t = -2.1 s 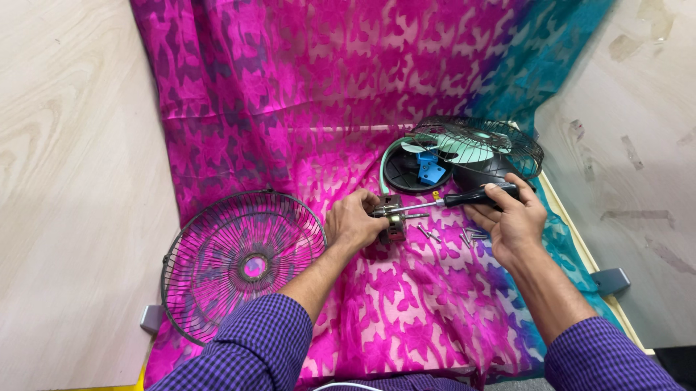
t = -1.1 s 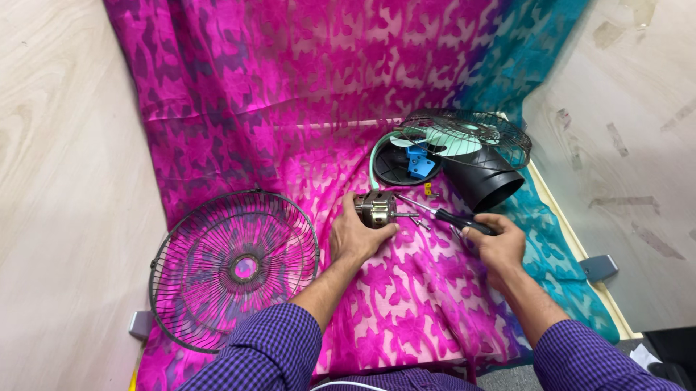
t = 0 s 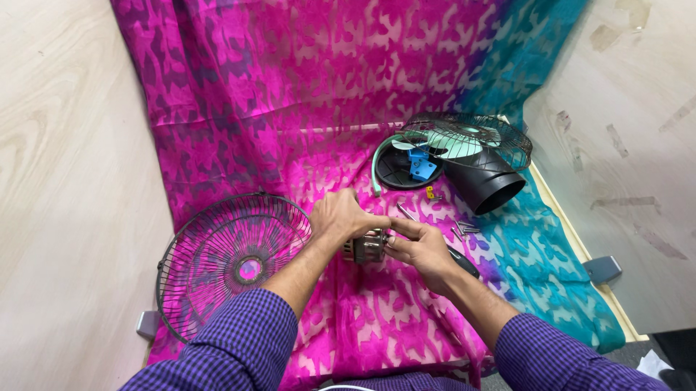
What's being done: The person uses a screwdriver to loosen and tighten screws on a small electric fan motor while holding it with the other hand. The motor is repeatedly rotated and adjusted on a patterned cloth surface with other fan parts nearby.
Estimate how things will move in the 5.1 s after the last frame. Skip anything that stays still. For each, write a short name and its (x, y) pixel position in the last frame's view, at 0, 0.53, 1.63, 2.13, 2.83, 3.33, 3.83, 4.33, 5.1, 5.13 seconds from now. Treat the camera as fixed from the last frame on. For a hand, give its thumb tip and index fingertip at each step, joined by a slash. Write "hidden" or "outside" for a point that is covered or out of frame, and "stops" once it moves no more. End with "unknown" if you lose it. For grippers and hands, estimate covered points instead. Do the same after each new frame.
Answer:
metal fan motor: (367, 245) (377, 226) (375, 228) (373, 230) (380, 235) stops
long silver bolt: hidden hidden hidden (418, 252) (403, 230) (390, 210) (378, 209) (367, 208) (387, 209) (387, 209)
left hand: (385, 224)/(350, 215) (392, 245)/(364, 208) (389, 249)/(363, 216) (384, 243)/(359, 209) (393, 201)/(391, 194) (371, 202)/(379, 194) (387, 208)/(384, 200) (379, 208)/(374, 214) (384, 196)/(378, 200) (384, 196)/(378, 200)
right hand: (391, 237)/(388, 220) (402, 231)/(397, 238) (414, 226)/(417, 223) (430, 239)/(428, 238) (398, 217)/(396, 222) (395, 214)/(393, 218) (391, 220)/(389, 224) (395, 212)/(390, 215) (396, 203)/(390, 211) (395, 204)/(389, 211)

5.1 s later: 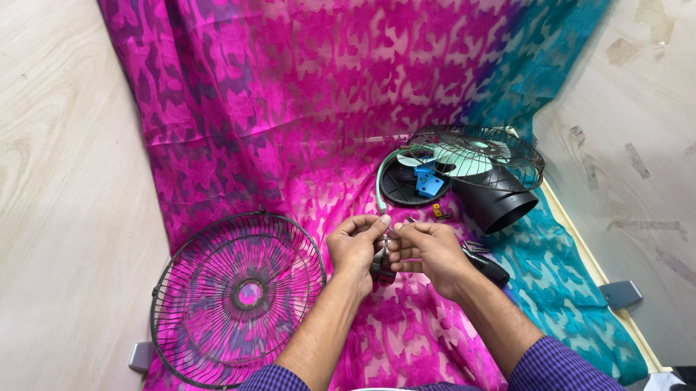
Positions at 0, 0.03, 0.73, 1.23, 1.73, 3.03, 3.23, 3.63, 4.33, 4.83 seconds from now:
long silver bolt: (388, 231) (389, 231) (405, 232) (391, 239) hidden hidden hidden hidden hidden hidden
left hand: (385, 217)/(379, 221) (386, 217)/(379, 222) (368, 219)/(362, 221) (355, 226)/(350, 227) (368, 231)/(363, 237) (359, 230)/(357, 233) (372, 237)/(371, 239) (380, 236)/(377, 238) (388, 240)/(381, 240) (385, 240)/(378, 241)
right hand: (398, 225)/(391, 233) (397, 227)/(390, 234) (410, 239)/(410, 236) (400, 239)/(398, 239) (391, 237)/(388, 241) (397, 242)/(400, 237) (407, 246)/(410, 241) (413, 247)/(418, 240) (411, 246)/(415, 244) (410, 245)/(414, 244)

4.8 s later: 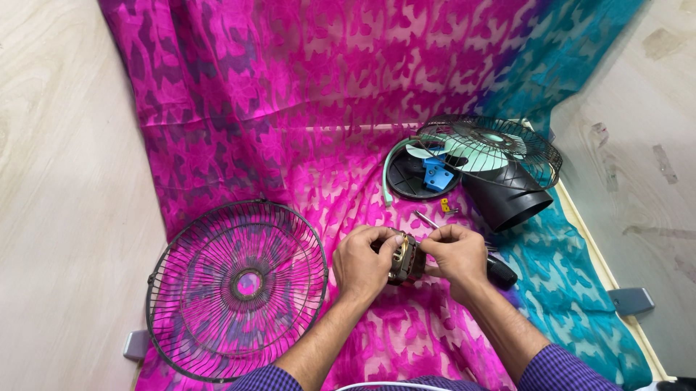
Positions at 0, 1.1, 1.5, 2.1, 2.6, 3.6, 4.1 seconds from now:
left hand: (399, 238)/(391, 237) (380, 238)/(373, 241) (357, 238)/(353, 227) (423, 284)/(368, 236) (389, 235)/(358, 225) (383, 218)/(383, 215) (377, 228)/(373, 230)
right hand: (423, 242)/(428, 242) (415, 246)/(414, 240) (421, 246)/(419, 238) (416, 245)/(411, 235) (418, 243)/(410, 233) (398, 222)/(394, 221) (409, 229)/(407, 220)

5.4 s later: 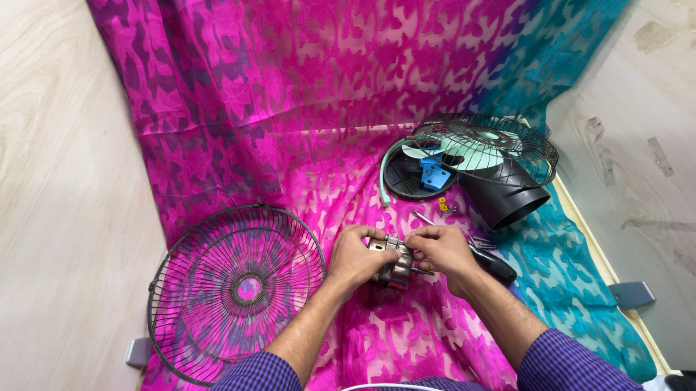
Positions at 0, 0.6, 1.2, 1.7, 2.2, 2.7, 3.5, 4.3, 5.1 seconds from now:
black-handled screwdriver: (473, 251) (473, 251) (473, 251) (474, 247) (483, 247) (475, 217) (478, 229) (472, 234) (470, 240)
right hand: (409, 241)/(405, 241) (409, 239)/(406, 243) (417, 236)/(411, 238) (483, 259)/(474, 239) (498, 258)/(488, 236) (492, 225)/(488, 207) (517, 211)/(534, 207) (508, 220)/(524, 217) (506, 229)/(521, 226)

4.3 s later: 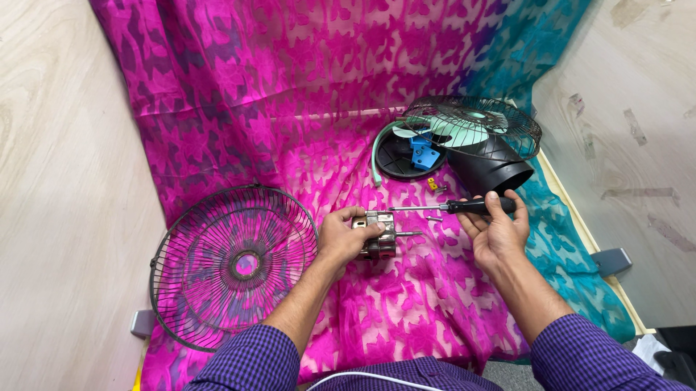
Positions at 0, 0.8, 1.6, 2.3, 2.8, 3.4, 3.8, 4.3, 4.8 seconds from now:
right hand: (490, 195)/(506, 191) (488, 202)/(504, 201) (498, 188)/(515, 179) (494, 201)/(508, 194) (494, 201)/(508, 196) (493, 202)/(508, 197) (494, 209)/(508, 205) (490, 207)/(505, 202) (503, 198)/(509, 186)

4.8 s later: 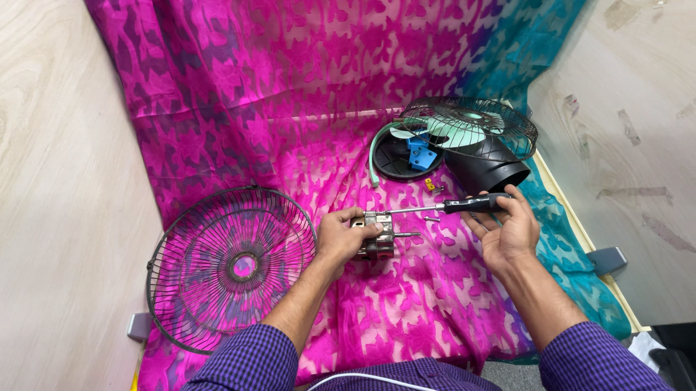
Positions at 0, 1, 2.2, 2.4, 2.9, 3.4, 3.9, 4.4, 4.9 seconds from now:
right hand: (501, 198)/(506, 186) (500, 198)/(508, 181) (500, 212)/(509, 194) (497, 198)/(505, 198) (500, 207)/(509, 191) (503, 191)/(504, 186) (502, 197)/(504, 183) (504, 198)/(504, 185) (499, 203)/(505, 188)

